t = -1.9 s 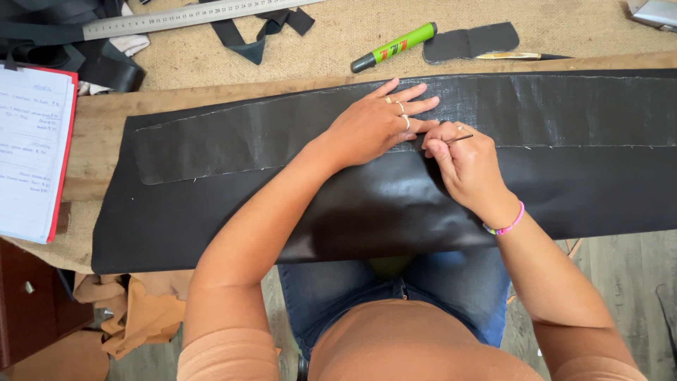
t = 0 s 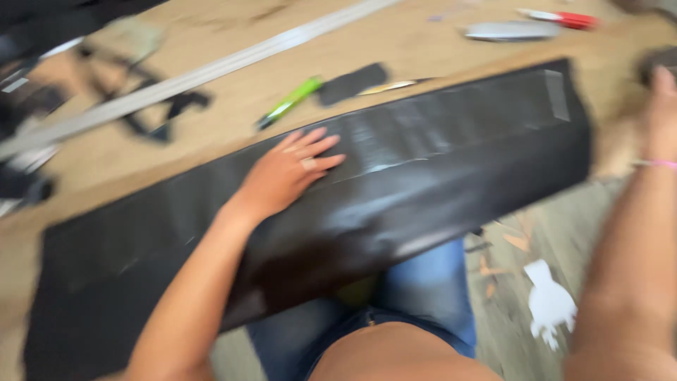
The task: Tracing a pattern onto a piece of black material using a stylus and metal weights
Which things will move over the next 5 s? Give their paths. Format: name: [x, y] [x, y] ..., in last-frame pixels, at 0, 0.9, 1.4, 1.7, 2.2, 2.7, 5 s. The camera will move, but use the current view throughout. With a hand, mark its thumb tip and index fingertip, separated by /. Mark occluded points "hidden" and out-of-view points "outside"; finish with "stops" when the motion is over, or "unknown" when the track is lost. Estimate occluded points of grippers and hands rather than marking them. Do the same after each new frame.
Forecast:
long black pattern strip: [328, 164] [328, 164] [328, 164] [328, 164] [328, 164] [328, 164] [306, 169]
thin metal stylus: hidden [604, 109] [595, 110] [657, 110] [390, 141] [66, 274] hidden
round metal weight: [658, 66] outside outside outside hidden hidden hidden
left hand: [323, 173]/[342, 159] [540, 148]/[546, 121] [535, 150]/[544, 121] [531, 152]/[557, 117] [192, 268]/[183, 243] [71, 300]/[81, 268] [111, 248]/[56, 252]
right hand: [659, 70]/[647, 63] [598, 103]/[578, 115] [590, 103]/[573, 118] [653, 101]/[633, 108] [377, 143]/[370, 154] [64, 290]/[71, 289] [522, 111]/[517, 105]

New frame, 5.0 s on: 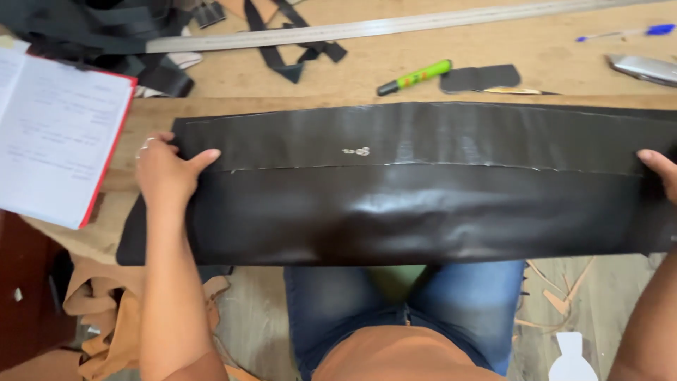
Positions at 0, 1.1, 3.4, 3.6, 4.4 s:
black leather sheet: [407, 190] [427, 187] [411, 139] stops
long black pattern strip: [418, 134] [440, 135] hidden [485, 223] [441, 268]
left hand: [217, 153]/[174, 141] [165, 169]/[149, 185] [524, 242]/[513, 226] [519, 258]/[494, 206] [252, 255]/[255, 258]

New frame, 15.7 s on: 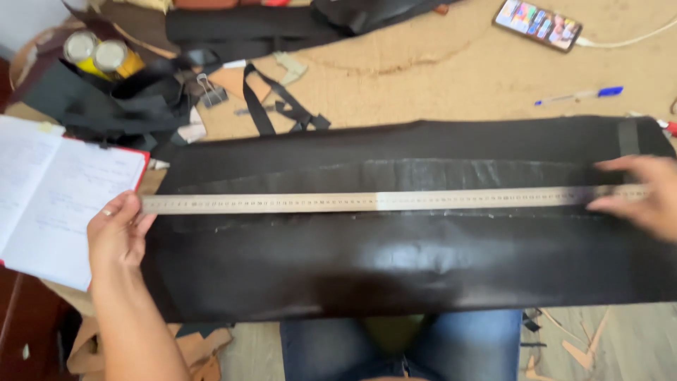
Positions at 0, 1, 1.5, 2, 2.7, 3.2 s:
long black pattern strip: [407, 180] [407, 180] [407, 180] [407, 180] [406, 186] [442, 166]
thin metal stylus: hidden hidden [451, 164] [560, 252] [518, 220] [436, 258]
long steel ruler: [434, 199] [446, 90] [412, 84] stops
left hand: [135, 197]/[130, 194] [187, 114]/[178, 104] [398, 231]/[416, 186] [315, 190]/[302, 158] [215, 209]/[161, 211] [396, 263]/[398, 240]
right hand: [594, 208]/[601, 167] [547, 88]/[556, 57] [438, 214]/[441, 176] [586, 249]/[589, 264] [551, 224]/[518, 222] [398, 298]/[410, 224]

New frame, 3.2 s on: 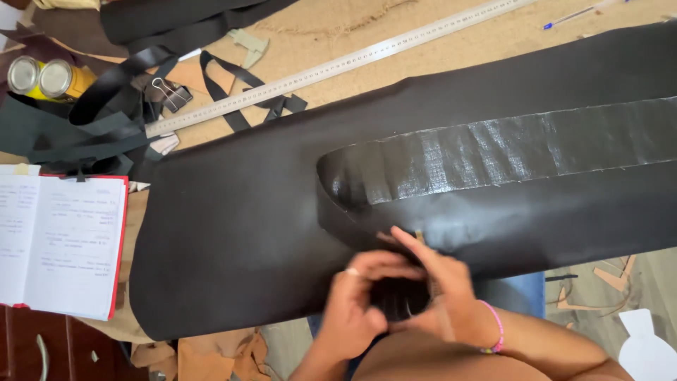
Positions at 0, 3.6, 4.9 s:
long black pattern strip: [428, 162] [365, 165] [371, 172]
thin metal stylus: [432, 275] outside outside
right hand: [395, 326]/[400, 237] outside outside

